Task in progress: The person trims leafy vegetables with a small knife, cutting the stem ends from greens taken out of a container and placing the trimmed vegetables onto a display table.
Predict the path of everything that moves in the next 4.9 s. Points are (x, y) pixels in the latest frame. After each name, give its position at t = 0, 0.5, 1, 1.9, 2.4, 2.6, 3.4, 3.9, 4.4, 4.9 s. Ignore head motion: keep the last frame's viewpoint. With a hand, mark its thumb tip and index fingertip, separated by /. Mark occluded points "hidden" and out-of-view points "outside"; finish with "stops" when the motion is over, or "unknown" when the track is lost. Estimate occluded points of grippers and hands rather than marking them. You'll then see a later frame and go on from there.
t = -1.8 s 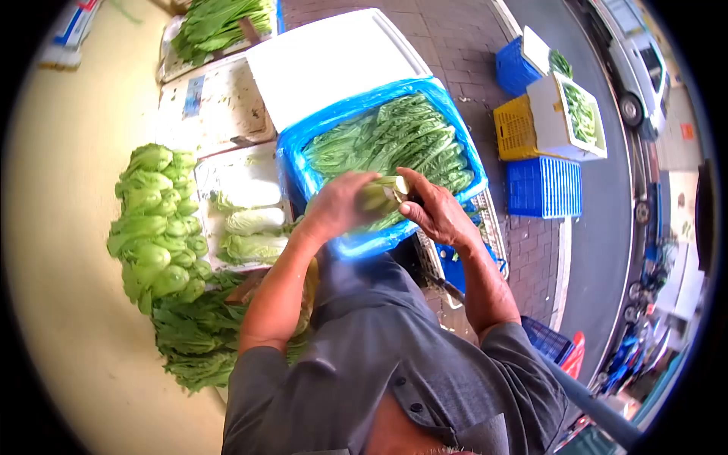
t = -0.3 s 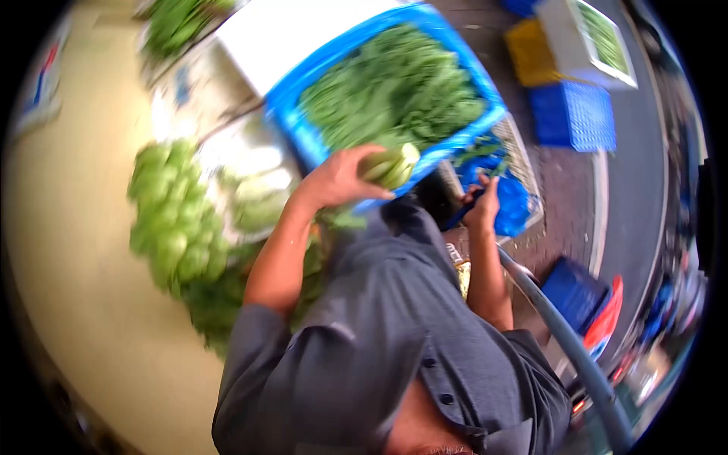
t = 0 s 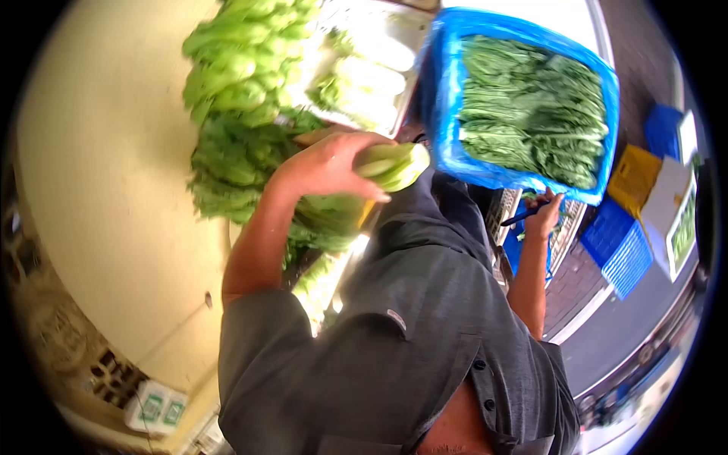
small dark-handled knife: (521, 216) (511, 216) (500, 200) hidden hidden (536, 142) hidden hidden (536, 283) (533, 219)
long-leaf lettuce head: (362, 180) (300, 204) (298, 201) (298, 201) hidden hidden hidden hidden hidden hidden
long-leaf lettuce head: hidden hidden hidden (478, 128) (504, 118) (519, 104) (590, 157) (621, 227) (606, 225) (446, 154)
left hand: (380, 196)/(392, 144) (312, 242)/(320, 230) (315, 239)/(304, 220) (323, 206)/(316, 201) (474, 138)/(465, 117) (527, 133)/(517, 82) (553, 172)/(578, 139) (576, 220)/(601, 201) (571, 222)/(591, 204) (450, 186)/(464, 145)
right hand: (563, 195)/(546, 188) (541, 173)/(527, 174) (517, 149)/(506, 152) (463, 140)/(467, 128) (516, 110)/(520, 101) (534, 111)/(539, 98) (569, 182)/(577, 165) (585, 236)/(588, 215) (577, 287)/(575, 271) (576, 217)/(561, 201)

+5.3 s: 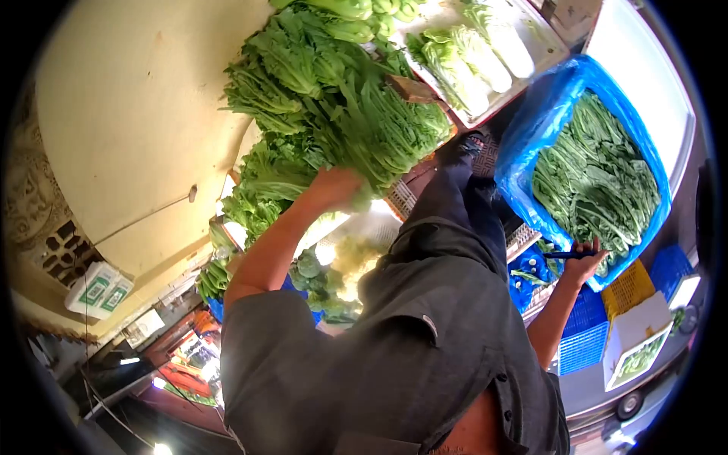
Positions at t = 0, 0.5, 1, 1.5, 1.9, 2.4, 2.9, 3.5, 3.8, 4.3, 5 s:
small dark-handled knife: (566, 255) (560, 247) (562, 231) (538, 185) (543, 189) (550, 193) hidden hidden hidden hidden (533, 323)
long-leaf lettuce head: (313, 185) (333, 161) (346, 149) (346, 149) (346, 149) (346, 149) hidden hidden hidden hidden hidden
long-leaf lettuce head: hidden hidden hidden hidden (549, 190) (543, 186) (593, 188) (615, 249) (602, 284) (581, 303) (585, 317)
left hand: (349, 212)/(360, 186) (339, 205)/(347, 190) (345, 162)/(328, 174) (349, 166)/(328, 169) (458, 156)/(458, 145) (527, 175)/(538, 167) (597, 212)/(608, 154) (607, 278)/(637, 261) (594, 303)/(617, 302) (573, 321)/(589, 322) (575, 338)/(597, 334)
right hand: (608, 253)/(596, 234) (599, 230)/(584, 216) (597, 206)/(582, 200) (537, 194)/(540, 176) (543, 198)/(550, 183) (546, 198)/(553, 185) (602, 202)/(608, 192) (616, 296)/(633, 286) (594, 327)/(609, 319) (573, 343)/(584, 331) (547, 359)/(555, 341)

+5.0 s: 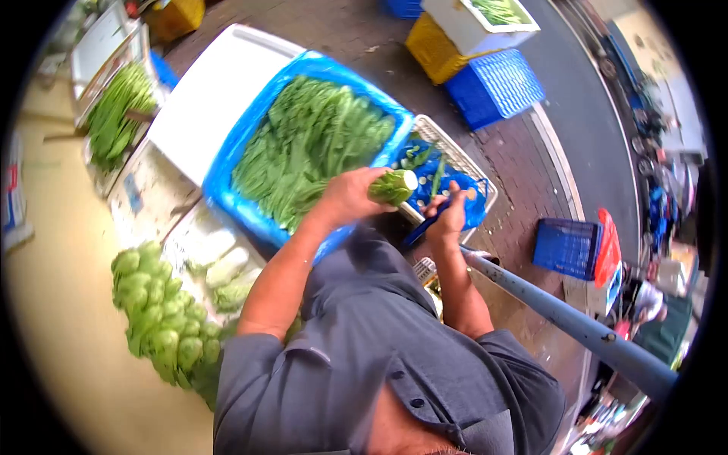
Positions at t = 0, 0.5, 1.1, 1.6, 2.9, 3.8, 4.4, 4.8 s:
small dark-handled knife: (424, 225) (359, 225) (339, 238) (333, 238) (328, 247) (324, 246) (351, 196) (392, 154)
long-leaf lettuce head: (381, 189) (288, 329) (298, 394) (316, 390) (322, 384) (322, 384) (322, 384) hidden
left hand: (393, 208)/(391, 169) (308, 328)/(288, 300) (313, 397)/(298, 384) (334, 384)/(332, 399) (334, 384)/(338, 378) (333, 380)/(346, 377) (334, 382)/(346, 378) (286, 357)/(293, 358)
right hand: (467, 191)/(450, 182) (348, 179)/(339, 188) (304, 211)/(308, 221) (295, 217)/(302, 225) (281, 240)/(295, 241) (279, 239)/(290, 239) (314, 183)/(319, 180) (364, 121)/(370, 119)

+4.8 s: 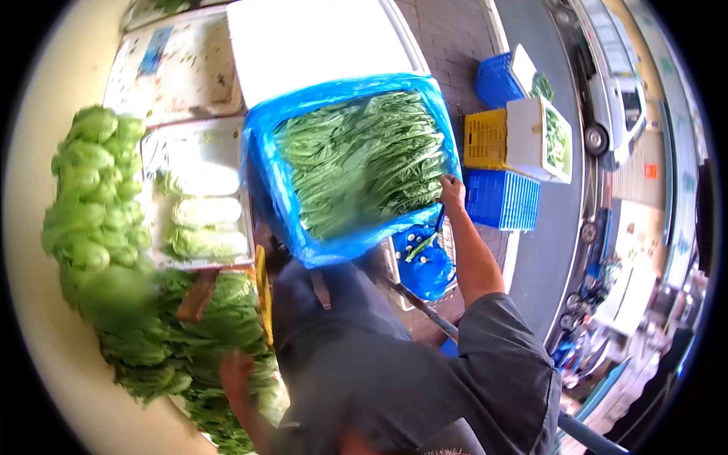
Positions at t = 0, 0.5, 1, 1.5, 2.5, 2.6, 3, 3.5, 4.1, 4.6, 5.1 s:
small dark-handled knife: (440, 218) (437, 189) (425, 183) (428, 186) (443, 204) (439, 209) hidden hidden hidden hidden hidden
bunch of long-leaf lettuce: (370, 148) (370, 148) (392, 150) (396, 151) (413, 146) (416, 149) (403, 178) stops
long-leaf lettuce head: hidden hidden hidden hidden (423, 107) (430, 110) (431, 153) (439, 149) (476, 181) (498, 212) (489, 222)
left hand: (237, 351)/(242, 355) (400, 124)/(392, 104) (409, 113)/(394, 94) (410, 117)/(390, 97) (405, 127)/(398, 106) (409, 128)/(403, 105) (407, 159)/(417, 139) (416, 151)/(419, 129) (476, 169)/(480, 175) (487, 197)/(495, 211) (479, 207)/(483, 212)
right hand: (441, 177)/(442, 177) (442, 157)/(443, 159) (443, 156)/(442, 158) (443, 153)/(442, 156) (456, 179)/(455, 179) (455, 187)/(453, 187) (444, 223)/(442, 222) (458, 166)/(456, 165) (487, 243)/(502, 225) (497, 254)/(517, 237) (497, 261)/(506, 246)

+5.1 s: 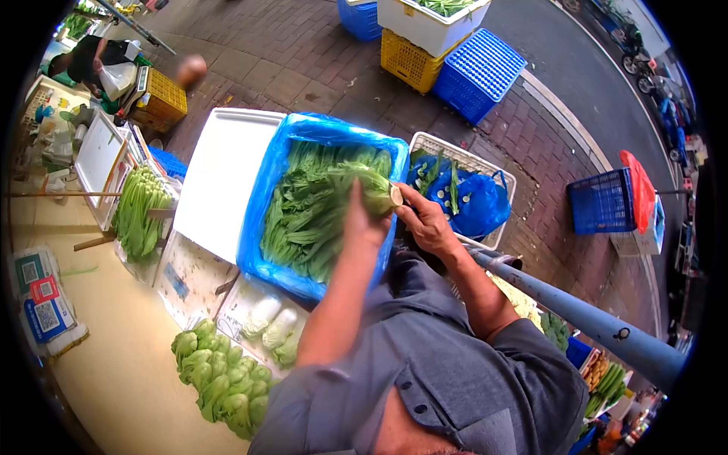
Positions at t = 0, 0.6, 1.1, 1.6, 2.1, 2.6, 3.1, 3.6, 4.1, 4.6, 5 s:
small dark-handled knife: hidden hidden (413, 255) (429, 271) hidden hidden hidden hidden hidden hidden hidden
long-leaf lettuce head: (366, 185) (377, 185) (361, 168) (357, 197) (297, 260) (385, 235) (404, 233) (354, 259) (340, 374) (371, 440) (366, 417)
loose lettuce leaf: hidden hidden hidden (427, 189) (456, 195) (456, 195) (456, 195) hidden hidden hidden hidden
left hand: (355, 181)/(372, 173) (362, 176)/(376, 169) (375, 186)/(381, 170) (337, 230)/(369, 215) (298, 288)/(309, 266) (408, 258)/(420, 243) (434, 247)/(442, 235) (359, 282)/(370, 269) (361, 377)/(340, 369) (382, 428)/(382, 435) (383, 413)/(383, 416)
right hand: (398, 208)/(396, 185) (438, 206)/(437, 190) (404, 201)/(399, 209) (433, 215)/(432, 221) (414, 280)/(409, 272) (450, 304)/(452, 293) (460, 327)/(463, 315) (449, 313)/(448, 302) (446, 314)/(444, 302) (432, 310)/(431, 300) (426, 306)/(428, 298)

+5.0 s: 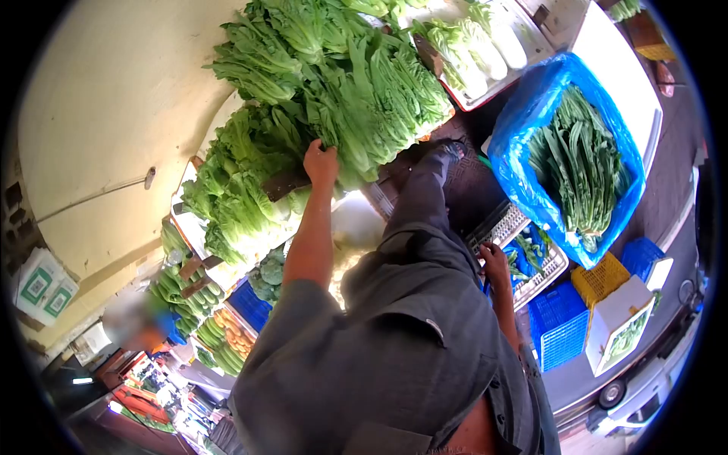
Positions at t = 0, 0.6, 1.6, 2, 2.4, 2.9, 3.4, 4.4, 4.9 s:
small dark-handled knife: hidden (528, 246) hidden hidden hidden hidden (537, 319) (531, 287) (506, 264)
long-leaf lettuce head: (328, 119) (390, 97) hidden hidden hidden hidden hidden hidden hidden
long-leaf lettuce head: hidden (570, 179) (577, 213) (582, 233) (582, 240) (589, 255) (593, 257) (612, 223) (377, 111)
left hand: (333, 147)/(323, 142) (396, 124)/(386, 114) (591, 223)/(590, 227) (597, 246)/(597, 252) (601, 246)/(598, 255) (607, 268)/(604, 276) (599, 283)/(597, 280) (627, 238)/(627, 243) (384, 152)/(380, 131)
right hand: (482, 246)/(482, 246) (568, 239)/(566, 242) (574, 278)/(583, 278) (580, 295)/(597, 304) (581, 308)/(597, 308) (587, 321)/(595, 316) (573, 330)/(580, 321) (561, 310)/(562, 286) (544, 248)/(529, 238)

